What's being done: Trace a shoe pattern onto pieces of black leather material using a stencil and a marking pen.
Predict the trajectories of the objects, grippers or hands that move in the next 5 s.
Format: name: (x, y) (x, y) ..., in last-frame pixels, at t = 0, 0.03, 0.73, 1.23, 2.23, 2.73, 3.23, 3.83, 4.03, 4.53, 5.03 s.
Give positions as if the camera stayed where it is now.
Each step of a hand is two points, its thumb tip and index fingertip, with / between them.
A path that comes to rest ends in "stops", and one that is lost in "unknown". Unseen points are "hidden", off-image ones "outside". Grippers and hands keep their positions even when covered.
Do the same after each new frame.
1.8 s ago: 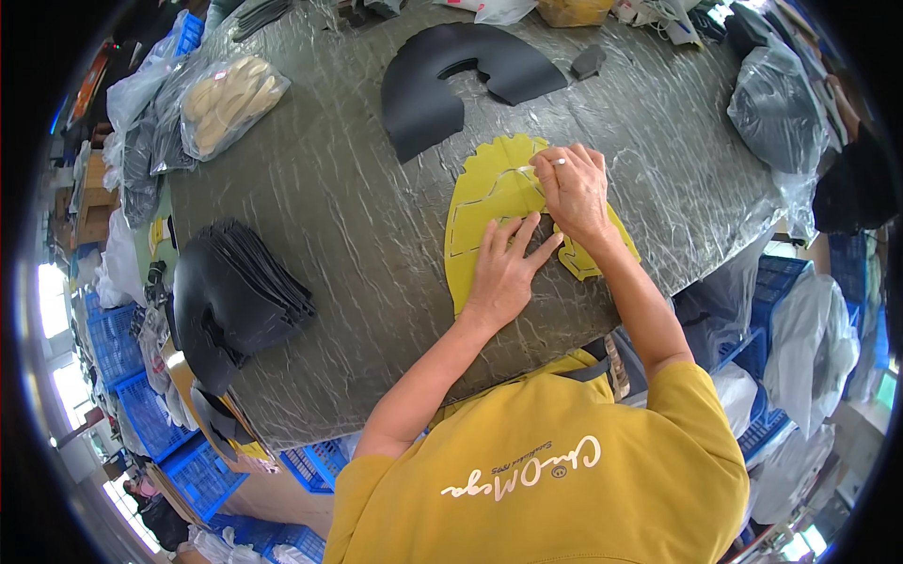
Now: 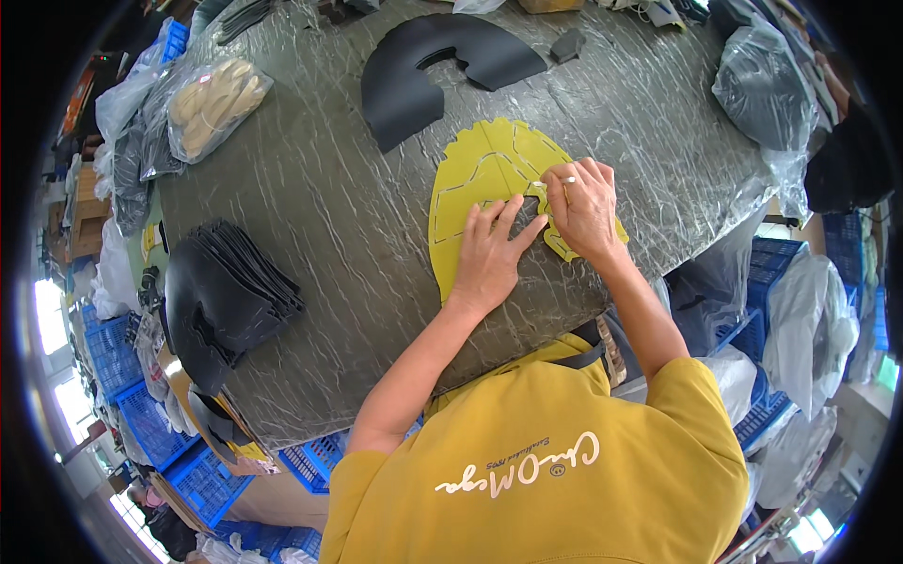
silver marking pen: (556, 182) (555, 183) (578, 201) (574, 213) (588, 235) (584, 236) (584, 245) (596, 255) (605, 252) (622, 252) (630, 248)
right hand: (547, 177)/(548, 180) (547, 178)/(548, 181) (570, 192)/(568, 197) (566, 207)/(567, 207) (582, 227)/(581, 230) (577, 229)/(578, 232) (575, 238)/(577, 240) (589, 248)/(591, 250) (598, 246)/(600, 248) (618, 242)/(616, 246) (626, 238)/(621, 239)

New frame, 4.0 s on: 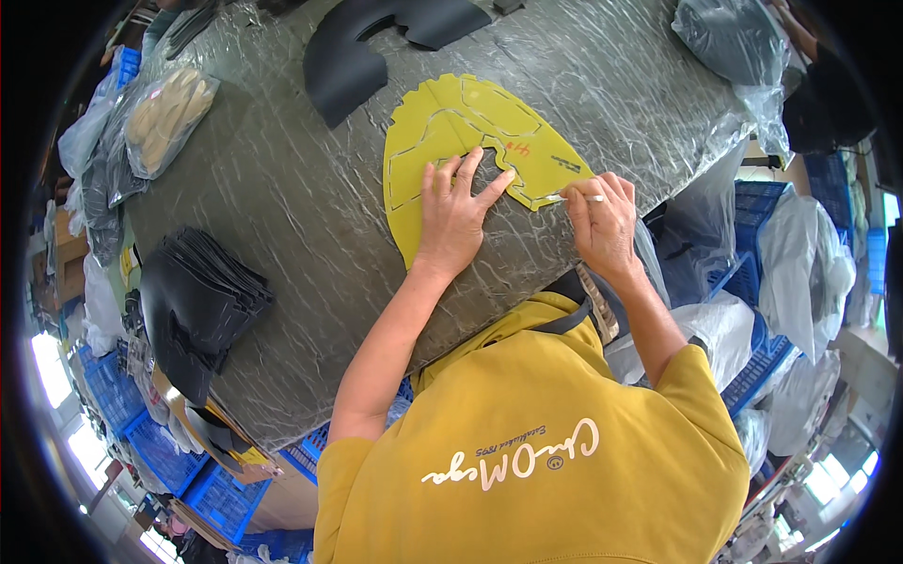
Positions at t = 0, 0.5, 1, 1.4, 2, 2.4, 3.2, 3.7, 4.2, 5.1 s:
silver marking pen: (576, 197) (594, 196) (602, 191) (633, 172) (494, 79) (491, 89) (512, 111) (531, 127) (553, 132) (568, 119)
right hand: (567, 192)/(569, 194) (588, 185)/(587, 190) (597, 180)/(592, 183) (630, 161)/(626, 165) (486, 76)/(484, 78) (486, 84)/(484, 86) (506, 104)/(503, 107) (529, 121)/(525, 120) (550, 129)/(547, 127) (567, 110)/(562, 113)

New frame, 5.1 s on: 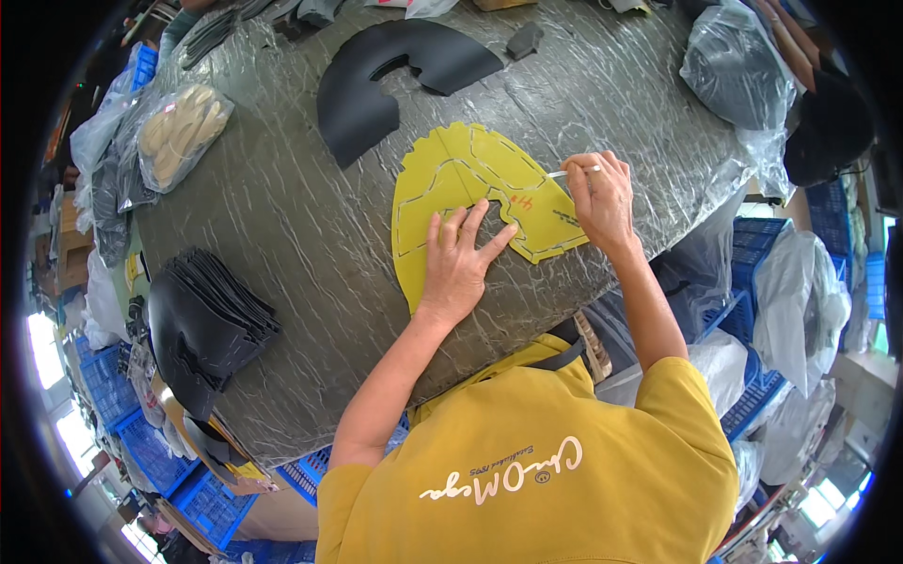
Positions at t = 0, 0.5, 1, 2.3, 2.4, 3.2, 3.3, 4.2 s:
yellow shoe pattern stencil: (471, 171) (471, 171) (471, 171) (470, 155) (512, 95) (595, 89) (584, 95) (587, 116)
silver marking pen: (571, 172) (538, 147) (551, 154) (579, 160) (652, 153) (670, 156) stops
black leather shoe piece: hidden hidden hidden hidden (519, 186) (198, 296) (157, 312) (178, 308)
left hand: (471, 250)/(512, 227) (474, 251)/(510, 229) (471, 251)/(512, 226) (454, 244)/(474, 215) (400, 235)/(396, 203) (200, 375)/(169, 348) (164, 401)/(138, 379) (357, 154)/(343, 122)
right hand: (572, 164)/(567, 166) (536, 142)/(531, 140) (547, 149)/(544, 151) (551, 158)/(553, 148) (613, 136)/(612, 134) (657, 144)/(647, 129) (653, 140)/(643, 126) (656, 146)/(645, 134)

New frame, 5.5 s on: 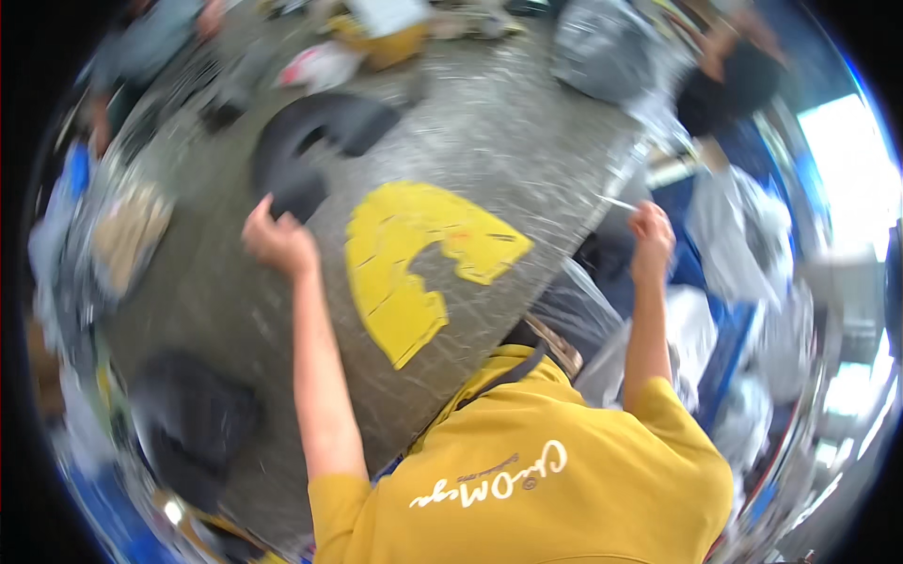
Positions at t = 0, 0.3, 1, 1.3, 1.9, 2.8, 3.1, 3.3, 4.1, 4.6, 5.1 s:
silver marking pen: (622, 204) (642, 229) hidden hidden hidden hidden (582, 157) (593, 197) (603, 188) hidden hidden
black leather shoe piece: (306, 118) (327, 105) (343, 135) (351, 148) (348, 151) (344, 145) stops
left hand: (282, 215)/(267, 195) (288, 207)/(271, 185) (312, 249)/(289, 221) (340, 272)/(321, 250) (352, 264)/(325, 238) (427, 287)/(435, 293) (405, 303)/(420, 316) (435, 269)/(450, 279) (574, 271)/(585, 271) (600, 218)/(613, 213) (657, 210)/(655, 202)
right hand: (648, 209)/(639, 204) (671, 234)/(652, 227) (534, 136)/(532, 130) (368, 65)/(366, 64) (394, 48)/(398, 43) (453, 214)/(449, 231) (612, 154)/(603, 151) (603, 185)/(603, 187) (613, 177)/(611, 181) (677, 177)/(669, 176) (568, 181)/(567, 173)

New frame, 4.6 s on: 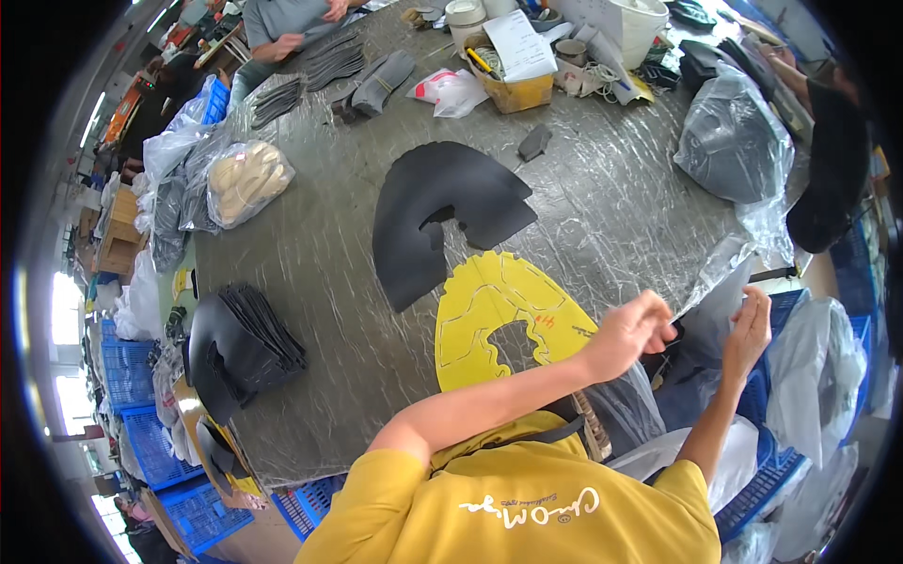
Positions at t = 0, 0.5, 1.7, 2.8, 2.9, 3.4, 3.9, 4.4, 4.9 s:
yellow shoe pattern stencil: (501, 295) (501, 295) (523, 296) (481, 263) (480, 259) (481, 254) stops
silver marking pen: hidden hidden hidden (557, 248) (558, 244) (538, 239) hidden hidden hidden
black leather shoe piece: (436, 179) (436, 179) (418, 166) (421, 257) (421, 257) hidden hidden hidden hidden
left hand: (655, 322)/(668, 320) (714, 328)/(715, 319) (395, 252)/(375, 216) (451, 379)/(444, 334) (450, 377)/(446, 334) (446, 370)/(446, 338) (446, 371)/(450, 342) (444, 369)/(455, 345) (442, 367)/(459, 343)
right hand: (752, 295)/(745, 291) (645, 272)/(647, 263) (587, 305)/(586, 292) (535, 264)/(542, 252) (535, 260)/(543, 247) (528, 261)/(538, 236) (507, 273)/(498, 230) stops

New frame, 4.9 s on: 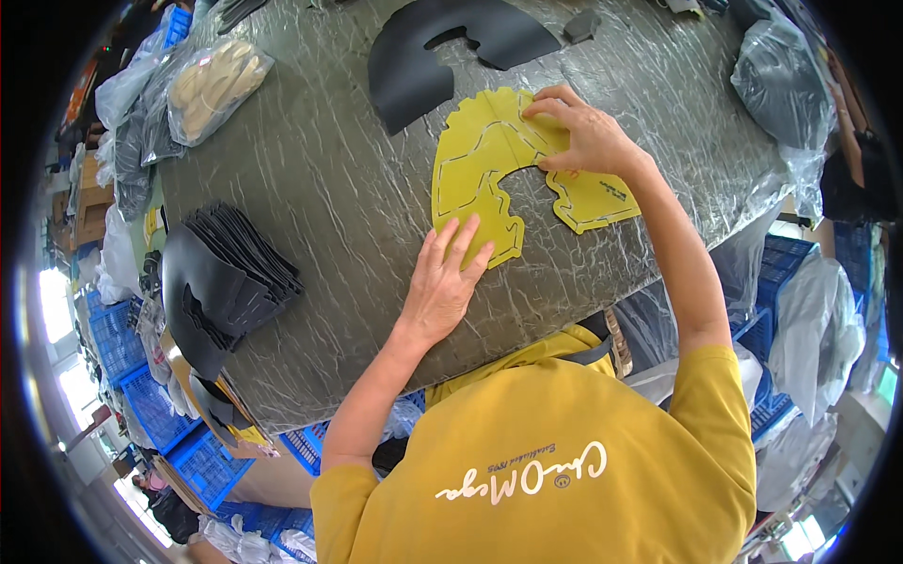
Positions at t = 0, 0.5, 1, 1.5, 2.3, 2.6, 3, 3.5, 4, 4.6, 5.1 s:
silver marking pen: hidden hidden hidden (594, 149) (471, 202) (498, 189) (512, 173) (515, 164) (522, 176) (522, 169) (522, 162)
right hand: (548, 159)/(530, 114) (555, 187)/(567, 131) (577, 225)/(602, 171) (577, 142)/(567, 152) (467, 202)/(467, 200) (490, 186)/(493, 188) (508, 170)/(507, 171) (507, 160)/(507, 159) (513, 174)/(513, 173) (513, 168)/(509, 170) (517, 159)/(515, 160)

